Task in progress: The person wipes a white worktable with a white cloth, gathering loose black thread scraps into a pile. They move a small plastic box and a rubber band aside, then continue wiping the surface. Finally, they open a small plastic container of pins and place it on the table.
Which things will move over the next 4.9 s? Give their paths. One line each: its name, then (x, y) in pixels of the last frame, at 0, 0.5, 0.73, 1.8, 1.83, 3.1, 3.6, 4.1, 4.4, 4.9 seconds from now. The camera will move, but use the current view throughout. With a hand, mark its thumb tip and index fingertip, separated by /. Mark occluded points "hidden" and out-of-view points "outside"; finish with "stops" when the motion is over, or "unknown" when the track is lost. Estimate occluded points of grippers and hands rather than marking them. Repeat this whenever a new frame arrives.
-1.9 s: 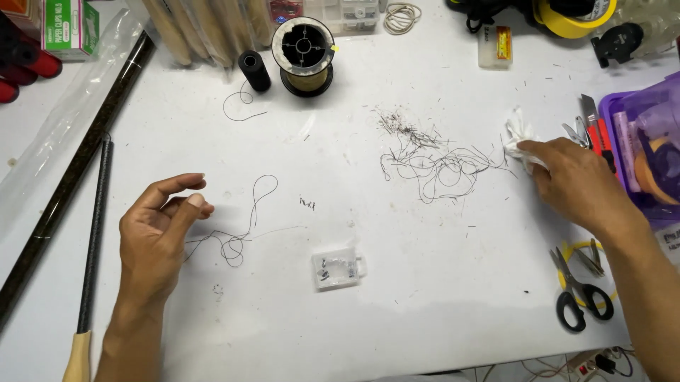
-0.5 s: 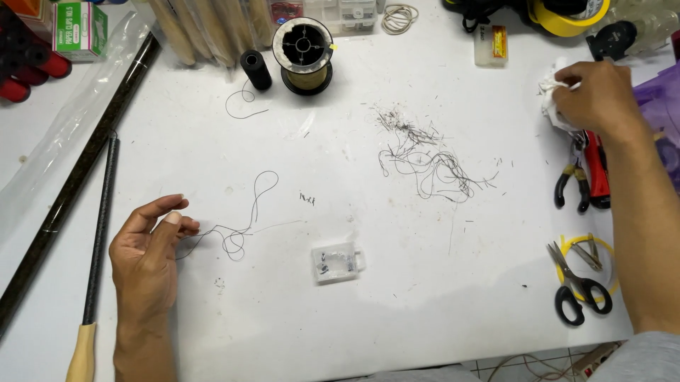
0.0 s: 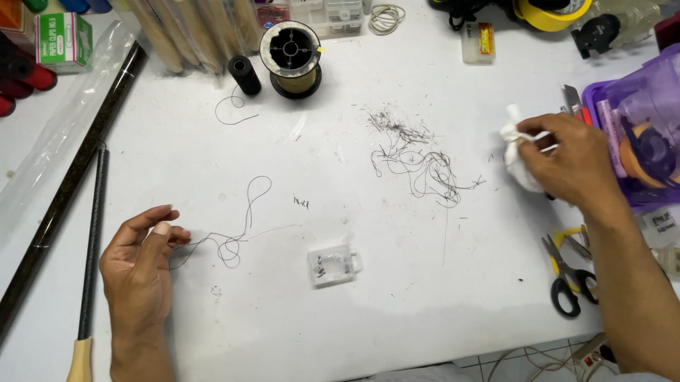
crumpled white cloth: (518, 152) (458, 168) (539, 177) (425, 170) (431, 172) (383, 187) (375, 254) (468, 199) (424, 172) (354, 200)
tangle of black thread scraps: (419, 161) (417, 160) (417, 159) (402, 148) (402, 149) (394, 160) (394, 160) (394, 160) (393, 150) (399, 146)
right hand: (521, 143)/(518, 130) (467, 160)/(463, 147) (543, 168)/(544, 161) (440, 184)/(430, 178) (444, 182)/(435, 177) (398, 197)/(394, 192) (398, 264)/(387, 258) (484, 220)/(473, 210) (444, 186)/(434, 182) (378, 211)/(369, 208)

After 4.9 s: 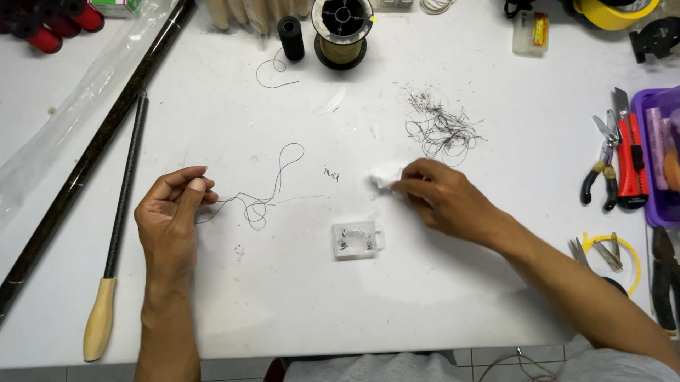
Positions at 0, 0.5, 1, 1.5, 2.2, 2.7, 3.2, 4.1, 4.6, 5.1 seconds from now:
crumpled white cloth: (388, 177) (317, 106) (418, 102) (385, 74) (402, 91) (371, 49) (395, 51) (420, 89) (398, 57) (401, 107)
tangle of black thread scraps: (442, 127) (442, 127) (445, 145) (436, 132) (436, 132) (436, 132) (436, 132) (442, 129) (439, 127) (443, 138)
right hand: (411, 190)/(402, 187) (334, 123)/(324, 117) (420, 83)/(412, 81) (393, 84)/(398, 101) (395, 69)/(400, 63) (388, 35)/(381, 36) (402, 29)/(397, 13) (415, 70)/(418, 71) (394, 44)/(394, 30) (410, 102)/(393, 90)

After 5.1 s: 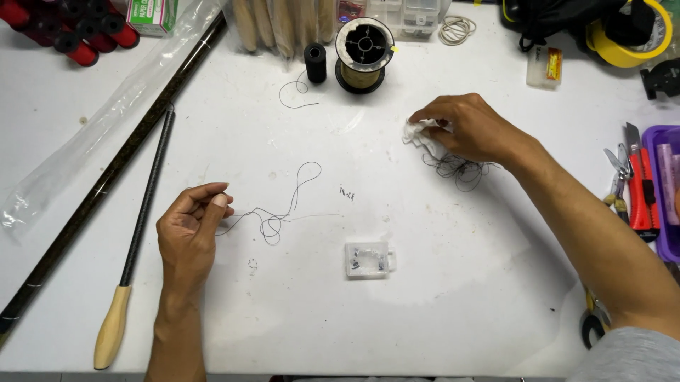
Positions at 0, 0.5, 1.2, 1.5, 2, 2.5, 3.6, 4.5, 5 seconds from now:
crumpled white cloth: (420, 134) (417, 106) (441, 126) (489, 71) (455, 70) (519, 71) (495, 56) (479, 87) (510, 130)
right hand: (428, 130)/(413, 117) (431, 105)/(413, 100) (451, 114)/(435, 109) (501, 67)/(492, 54) (470, 65)/(458, 53) (524, 59)/(525, 41) (524, 51)/(508, 57) (500, 80)/(482, 74) (520, 127)/(516, 112)

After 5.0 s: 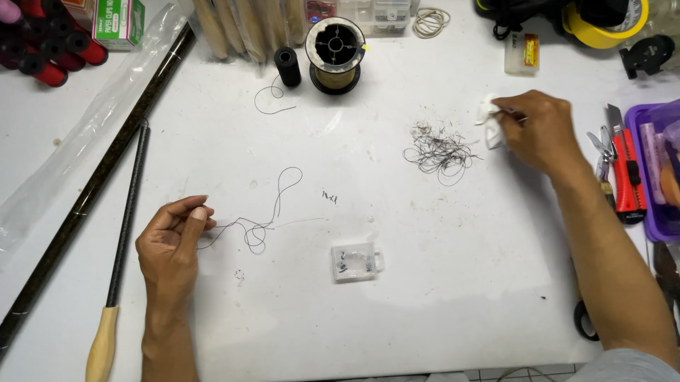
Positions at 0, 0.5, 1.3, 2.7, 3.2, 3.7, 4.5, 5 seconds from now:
crumpled white cloth: (489, 120) (505, 165) (452, 158) (495, 126) (438, 118) (415, 116) (408, 114) (407, 123)
tangle of black thread scraps: (439, 153) (439, 153) (423, 148) (428, 142) (420, 145) (420, 147) (420, 154) (426, 135)
right hand: (499, 117)/(493, 102) (510, 159)/(510, 144) (468, 157)/(463, 146) (503, 130)/(502, 119) (456, 115)/(447, 104) (432, 114)/(418, 106) (420, 121)/(410, 114) (423, 134)/(415, 131)

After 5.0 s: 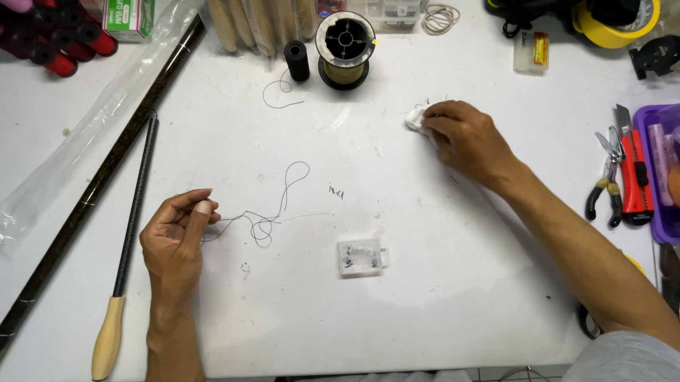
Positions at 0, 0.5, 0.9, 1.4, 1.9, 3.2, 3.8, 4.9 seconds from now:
crumpled white cloth: (418, 119) (442, 149) (463, 166) (483, 127) (450, 114) (416, 116) (496, 119) (437, 137)
tangle of black thread scraps: (437, 131) (444, 110) (444, 110) (444, 110) (439, 98) (443, 90) stops
right hand: (433, 130)/(425, 127) (460, 158)/(450, 158) (477, 174)/(466, 167) (492, 139)/(487, 133) (466, 121)/(456, 121) (423, 128)/(416, 124) (498, 113)/(494, 108) (448, 138)/(438, 132)

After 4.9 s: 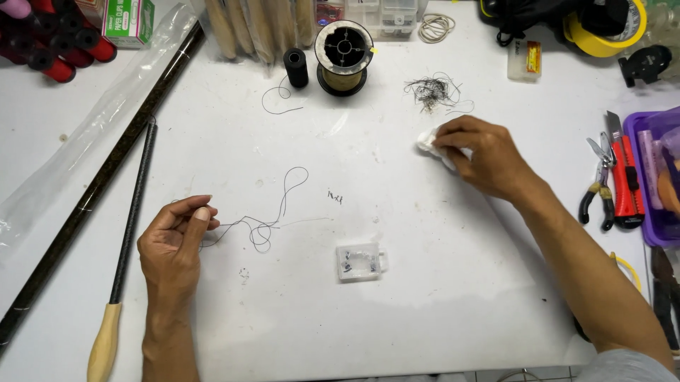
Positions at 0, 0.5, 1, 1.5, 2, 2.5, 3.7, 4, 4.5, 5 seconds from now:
crumpled white cloth: (433, 143) (385, 103) (518, 91) (481, 58) (521, 86) (571, 93) (461, 167) (428, 126) (406, 154) (367, 166)
right hand: (445, 144)/(435, 139) (397, 113)/(390, 108) (514, 89)/(516, 81) (492, 57)/(482, 55) (525, 89)/(528, 73) (586, 90)/(574, 88) (470, 168)/(463, 158) (439, 131)/(432, 126) (419, 155)/(410, 150) (387, 170)/(378, 166)

